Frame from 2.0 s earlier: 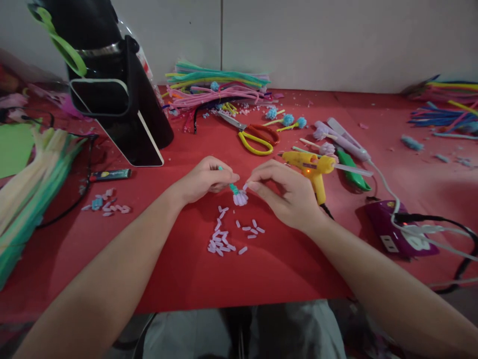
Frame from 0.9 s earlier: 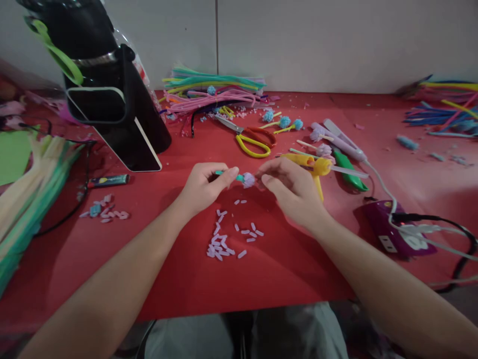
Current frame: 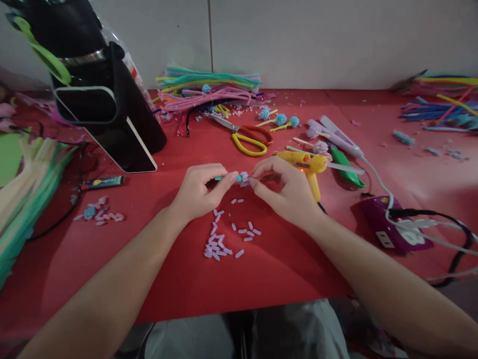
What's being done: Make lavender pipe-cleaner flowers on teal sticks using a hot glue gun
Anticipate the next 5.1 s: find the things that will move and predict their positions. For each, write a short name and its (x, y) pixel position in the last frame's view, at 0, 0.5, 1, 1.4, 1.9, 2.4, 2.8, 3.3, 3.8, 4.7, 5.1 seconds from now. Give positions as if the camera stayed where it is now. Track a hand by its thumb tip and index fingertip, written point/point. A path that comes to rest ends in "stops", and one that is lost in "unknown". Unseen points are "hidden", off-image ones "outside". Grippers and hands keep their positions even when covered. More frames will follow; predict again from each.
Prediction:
lavender pipe-cleaner flower on teal stick: (240, 178) (242, 178) (244, 179) (244, 179) (240, 175) (229, 170) (235, 159) (233, 156) (234, 154) (220, 152) (222, 156)
yellow hot glue gun: (305, 164) (305, 164) (305, 164) (305, 164) (305, 164) (305, 164) (305, 164) (319, 171) (322, 178) (273, 159) (260, 165)
left hand: (190, 168)/(177, 184) (190, 170)/(178, 185) (194, 172)/(178, 188) (193, 170)/(176, 187) (185, 171)/(184, 179) (182, 169)/(176, 177) (181, 157)/(179, 170) (175, 155)/(173, 168) (173, 151)/(172, 166) (165, 151)/(160, 164) (169, 152)/(162, 166)
right hand: (204, 173)/(209, 173) (197, 176)/(204, 172) (197, 177)/(205, 173) (198, 175)/(204, 172) (216, 172)/(208, 159) (217, 169)/(208, 165) (241, 190)/(262, 199) (254, 179)/(272, 182) (265, 180)/(274, 190) (211, 160)/(213, 169) (199, 166)/(208, 181)

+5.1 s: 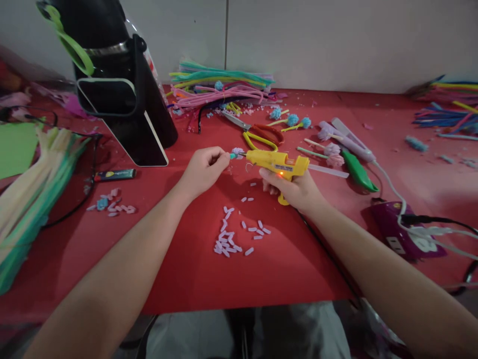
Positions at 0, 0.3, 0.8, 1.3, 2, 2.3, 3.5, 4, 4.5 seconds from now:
lavender pipe-cleaner flower on teal stick: (235, 155) (235, 154) (236, 154) (235, 154) (238, 157) (238, 156) (235, 155) (238, 153) (243, 173)
yellow hot glue gun: (279, 165) (274, 166) (275, 166) (275, 167) (293, 159) (295, 161) (306, 170) stops
short lavender pipe-cleaner piece: hidden hidden hidden hidden hidden hidden (229, 209) (247, 190) (254, 175)
left hand: (181, 148)/(174, 162) (182, 149)/(173, 163) (181, 148)/(173, 163) (182, 148)/(173, 163) (183, 151)/(173, 165) (183, 150)/(175, 165) (184, 150)/(175, 165) (183, 148)/(175, 164) (186, 163)/(171, 176)
right hand: (212, 163)/(220, 179) (210, 166)/(218, 180) (209, 167)/(210, 172) (209, 168)/(213, 175) (224, 155)/(226, 163) unknown

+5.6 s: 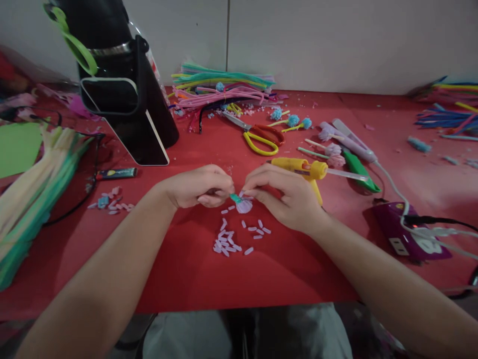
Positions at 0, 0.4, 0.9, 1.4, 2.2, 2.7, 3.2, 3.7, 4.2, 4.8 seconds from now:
lavender pipe-cleaner flower on teal stick: (240, 202) (240, 201) (236, 188) (240, 172) (241, 176) (242, 177) (241, 178) (243, 178) (235, 169) (236, 179)
yellow hot glue gun: (304, 169) (304, 169) (304, 169) (304, 169) (304, 169) (304, 169) (304, 169) (304, 169) (304, 169) (310, 176)
left hand: (183, 186)/(163, 185) (186, 186)/(162, 184) (179, 174)/(156, 176) (181, 166)/(168, 176) (187, 168)/(172, 178) (188, 169)/(172, 179) (187, 170)/(172, 180) (190, 171)/(174, 181) (175, 159)/(162, 170) (184, 156)/(164, 173)
right hand: (201, 184)/(198, 190) (203, 185)/(197, 193) (210, 177)/(202, 180) (204, 171)/(201, 167) (204, 171)/(205, 177) (199, 175)/(198, 167) (200, 172)/(200, 173) (197, 171)/(199, 172) (202, 185)/(210, 197) (233, 176)/(236, 173)

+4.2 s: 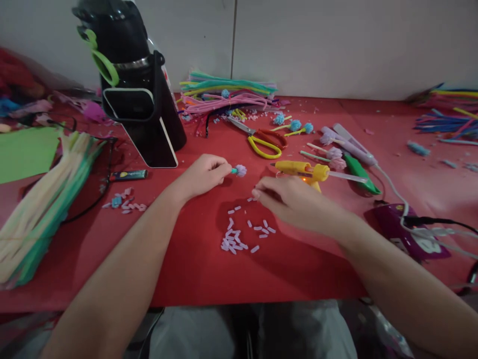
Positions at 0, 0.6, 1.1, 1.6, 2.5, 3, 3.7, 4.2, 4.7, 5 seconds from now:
lavender pipe-cleaner flower on teal stick: (238, 171) (239, 179) (236, 178) (237, 180) (237, 180) (239, 179) (239, 179) (235, 176) stops
yellow hot glue gun: (307, 173) (309, 176) (287, 179) (283, 182) (284, 182) (304, 176) stops
left hand: (181, 161)/(169, 171) (190, 158)/(171, 174) (193, 161)/(176, 174) (196, 161)/(177, 175) (196, 161)/(176, 175) (195, 160)/(178, 174) stops
right hand: (207, 185)/(215, 197) (236, 177)/(239, 174) (220, 187)/(212, 174) (217, 188)/(207, 175) (225, 189)/(208, 174) (236, 178)/(233, 171) (238, 221)/(248, 235) (186, 225)/(179, 228) (193, 208)/(183, 206) (201, 203)/(189, 206)

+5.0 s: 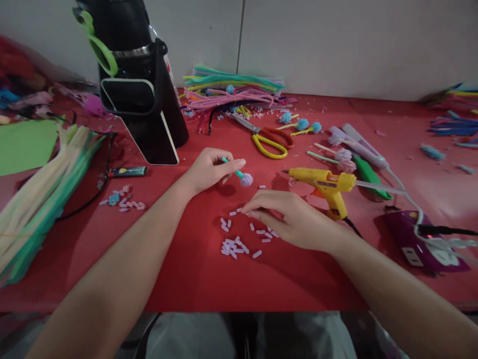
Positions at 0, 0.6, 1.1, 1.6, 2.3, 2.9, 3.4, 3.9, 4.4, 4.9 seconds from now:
lavender pipe-cleaner flower on teal stick: (243, 177) (244, 177) (242, 195) (248, 208) (247, 206) (249, 187) (256, 186) (256, 183) (257, 179) (261, 179)
short lavender pipe-cleaner piece: (240, 209) (255, 201) (262, 194) (255, 199) (251, 202) hidden hidden hidden hidden hidden
left hand: (201, 156)/(182, 172) (201, 157)/(181, 172) (207, 171)/(182, 184) (218, 187)/(193, 195) (219, 184)/(191, 193) (207, 160)/(181, 178) (213, 163)/(188, 180) (216, 160)/(189, 179) (214, 159)/(190, 178) (216, 160)/(197, 176)
right hand: (206, 206)/(192, 208) (209, 195)/(209, 194) (219, 183)/(219, 185) (213, 191)/(210, 194) (215, 195)/(205, 202) (221, 179)/(216, 178) (217, 179)/(220, 182) (217, 176)/(221, 179) (223, 169)/(228, 173) (219, 171)/(226, 175)

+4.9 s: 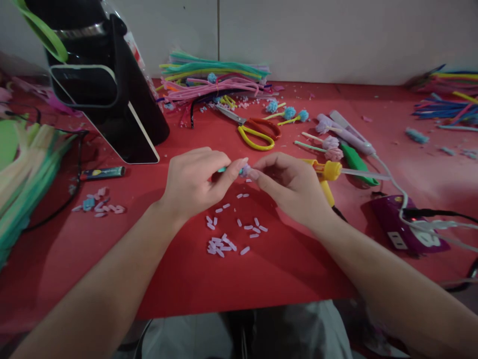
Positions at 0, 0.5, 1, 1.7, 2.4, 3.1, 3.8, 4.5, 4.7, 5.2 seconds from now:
lavender pipe-cleaner flower on teal stick: (243, 172) (245, 172) (245, 174) (245, 174) (229, 169) (230, 173) (223, 176) (223, 176) (223, 174) (227, 176)
yellow hot glue gun: (319, 170) (319, 170) (319, 170) (319, 170) (319, 170) (300, 171) (274, 177) (275, 177) (277, 175) (323, 165)
left hand: (196, 155)/(178, 173) (199, 156)/(179, 176) (200, 158)/(178, 177) (199, 157)/(182, 172) (179, 144)/(159, 166) (181, 151)/(159, 167) stops
right hand: (199, 166)/(209, 170) (198, 168)/(212, 162) (197, 172)/(211, 162) (200, 168)/(210, 163) (206, 183)/(219, 198) (227, 175)/(230, 178) (213, 181)/(217, 189) (213, 182)/(210, 182) (215, 180)/(212, 179) (251, 172)/(264, 169)

